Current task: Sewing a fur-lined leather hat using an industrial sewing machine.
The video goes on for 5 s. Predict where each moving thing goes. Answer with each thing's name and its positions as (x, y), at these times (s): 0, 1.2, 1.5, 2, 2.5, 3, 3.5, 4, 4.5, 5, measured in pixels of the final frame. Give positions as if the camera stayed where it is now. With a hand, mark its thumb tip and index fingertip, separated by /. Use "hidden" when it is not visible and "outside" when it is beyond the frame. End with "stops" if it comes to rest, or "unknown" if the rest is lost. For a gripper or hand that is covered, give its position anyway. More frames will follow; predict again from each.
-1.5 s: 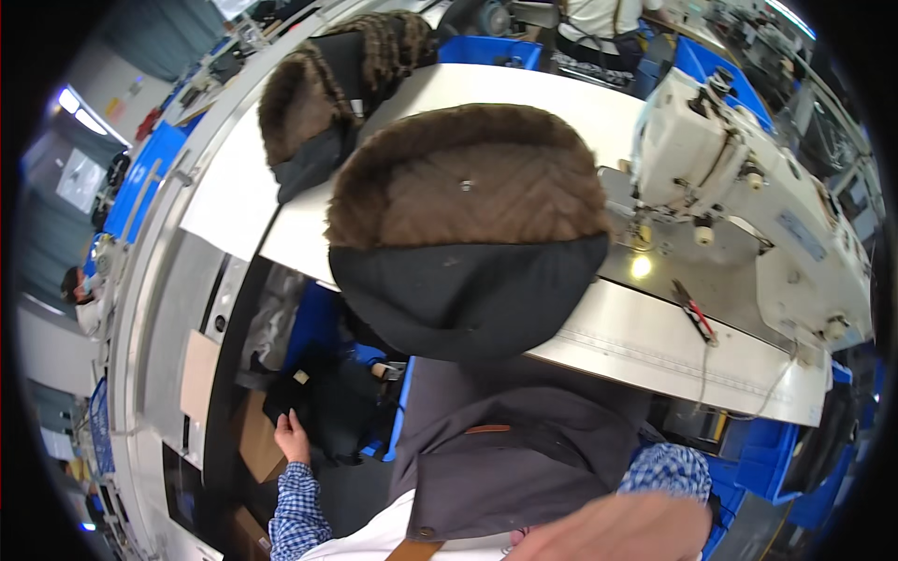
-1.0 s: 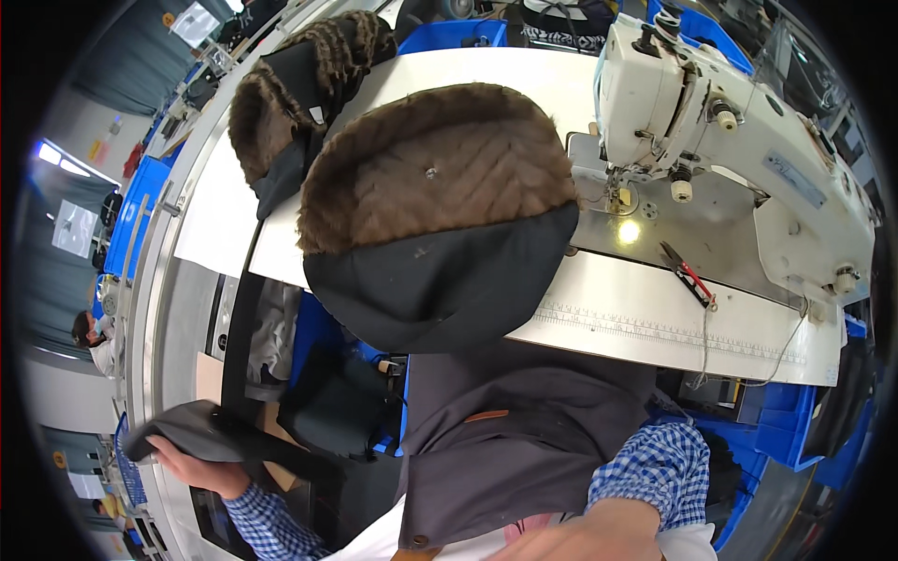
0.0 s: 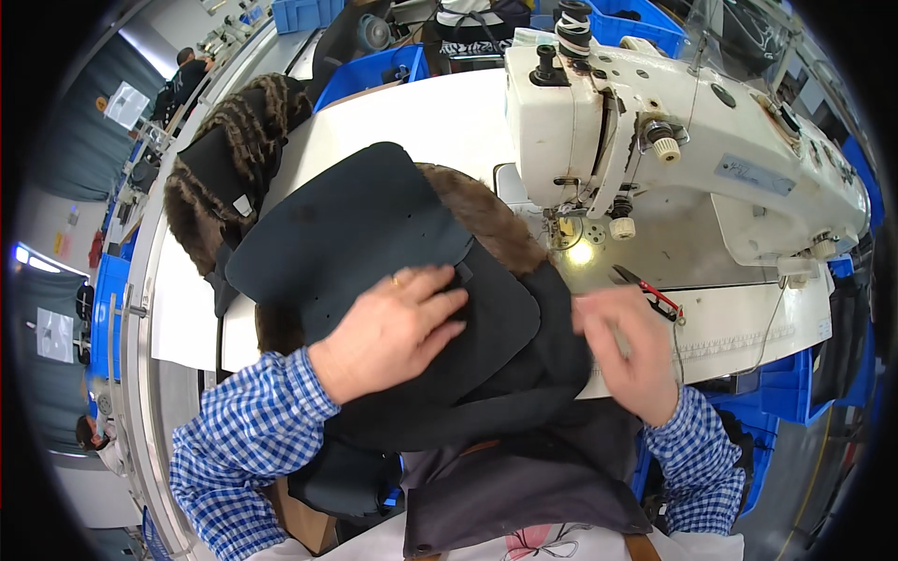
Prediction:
black hat with brown fur lining: (484, 288) (433, 357) (443, 344) (444, 341) (439, 338) (442, 336) (441, 332) (430, 334) (417, 318) (428, 293)
black and blue-gray fabric panel: (386, 273) (440, 327) (464, 347) (466, 348) (462, 348) (465, 348) (466, 345) (453, 345) (462, 326) (474, 307)
left hand: (451, 317)/(460, 277) (527, 299)/(528, 278) (531, 299)/(533, 281) (544, 316)/(539, 295) (536, 300)/(530, 283) (523, 288)/(528, 276) (518, 287)/(527, 275) (499, 269)/(509, 258) (512, 245)/(517, 236) (515, 233)/(538, 204)
right hand: (569, 346)/(578, 333) (539, 270)/(528, 271) (545, 296)/(527, 283) (540, 315)/(520, 294) (543, 319)/(532, 305) (544, 318)/(541, 307) (547, 320)/(539, 297) (543, 312)/(543, 297) (549, 279)/(558, 294) (555, 265)/(556, 278)

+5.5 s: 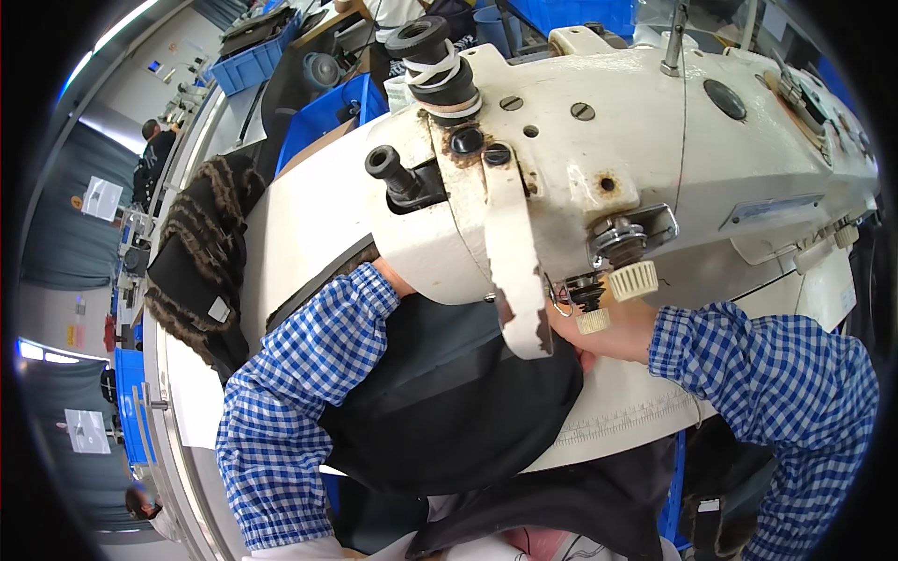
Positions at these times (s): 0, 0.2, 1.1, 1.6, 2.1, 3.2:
black hat with brown fur lining: (407, 358) (406, 360) (345, 321) (347, 327) (341, 336) (346, 371)
black and blue-gray fabric panel: (442, 367) (444, 364) (413, 326) (402, 321) (405, 335) (372, 356)
left hand: (474, 258)/(491, 224) (469, 260)/(485, 224) (493, 396)/(492, 352) (469, 342)/(477, 324) (500, 357)/(491, 318) (475, 355)/(486, 333)
right hand: (537, 312)/(552, 318) (532, 304)/(554, 312) (545, 393)/(531, 368) (524, 369)/(516, 351) (544, 399)/(535, 389) (545, 388)/(540, 366)

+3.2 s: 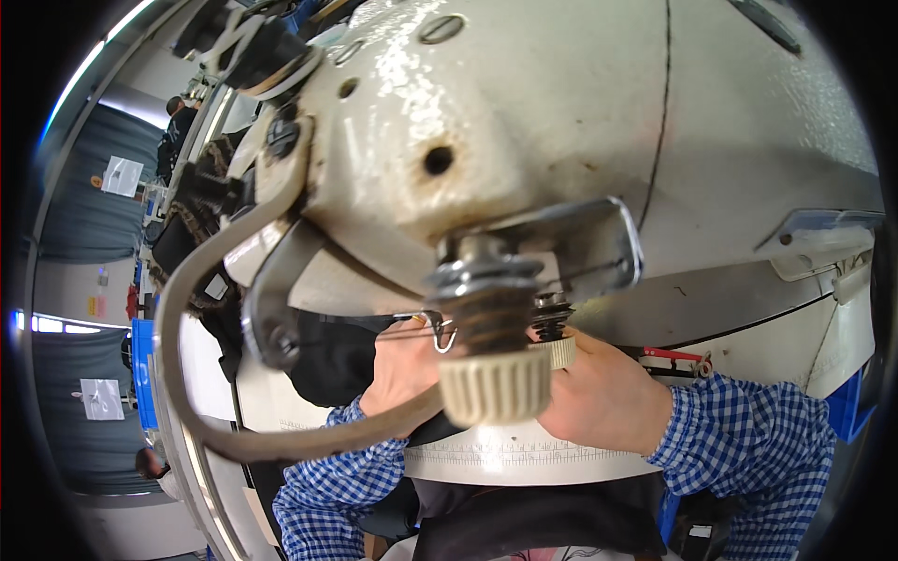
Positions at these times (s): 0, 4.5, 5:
black hat with brown fur lining: (323, 358) (312, 359) (321, 330)
black and blue-gray fabric panel: (351, 344) (345, 342) (373, 325)
left hand: (465, 347)/(478, 325) (440, 323)/(486, 289) (477, 334)/(507, 291)

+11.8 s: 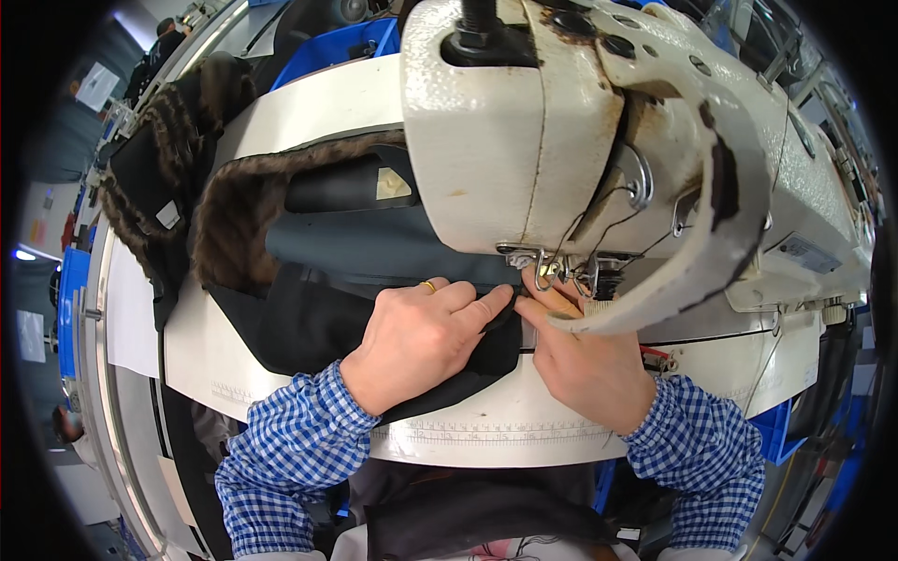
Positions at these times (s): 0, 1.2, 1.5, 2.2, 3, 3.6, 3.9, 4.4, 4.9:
black hat with brown fur lining: (302, 252) (318, 267) (313, 265) (287, 268) (295, 260) (285, 276) (285, 270) (300, 259) (301, 266)
black and blue-gray fabric panel: (379, 278) (386, 279) (381, 273) (386, 293) (386, 284) (341, 283) (345, 275) (379, 270) (388, 274)
left hand: (473, 324)/(502, 290) (471, 322)/(494, 291) (468, 319)/(490, 288) (444, 394)/(478, 358) (454, 377)/(487, 327) (468, 304)/(478, 271) (454, 298)/(476, 270) (472, 317)/(493, 281) (482, 329)/(497, 289)
right hand: (541, 344)/(526, 300) (525, 373)/(507, 347) (512, 404)/(484, 391) (523, 424)/(510, 402) (518, 409)/(501, 382) (509, 396)/(501, 371) (508, 396)/(504, 370) (523, 388)/(504, 366) (525, 391)/(512, 363)

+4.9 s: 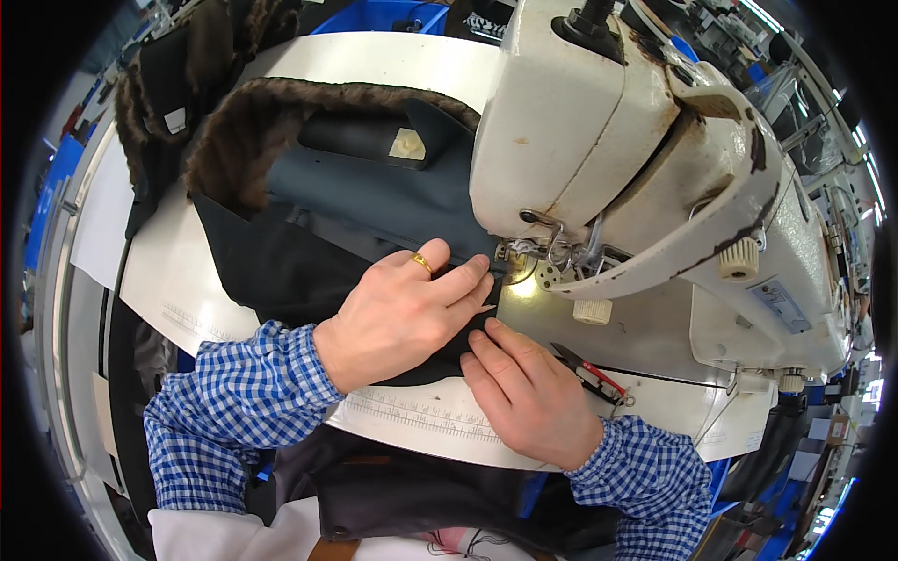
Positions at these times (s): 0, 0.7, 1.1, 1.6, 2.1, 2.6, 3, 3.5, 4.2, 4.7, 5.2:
black hat with brown fur lining: (295, 203) (304, 188) (295, 198) (290, 192) (296, 196) (300, 188) (300, 172) (300, 166) (306, 153) (318, 147) (301, 155)
black and blue-gray fabric panel: (379, 236) (369, 223) (375, 236) (373, 238) (373, 245) (377, 234) (379, 219) (376, 220) (376, 193) (384, 184) (374, 182)
left hand: (456, 315)/(482, 279) (437, 314)/(459, 286) (402, 333)/(455, 310) (417, 347)/(466, 322) (419, 349)/(470, 328) (425, 340)/(475, 320) (447, 326)/(479, 304) (434, 331)/(469, 311) (451, 297)/(481, 279) (410, 286)/(446, 257) (441, 297)/(474, 270)
right hand: (484, 387)/(478, 356) (464, 406)/(443, 392) (444, 446)/(431, 424) (467, 425)/(456, 387) (461, 427)/(452, 391) (470, 413)/(454, 384) (469, 405)/(447, 376) (465, 412)/(456, 376) (482, 380)/(466, 348) (474, 372)/(458, 359) (451, 398)/(426, 361)

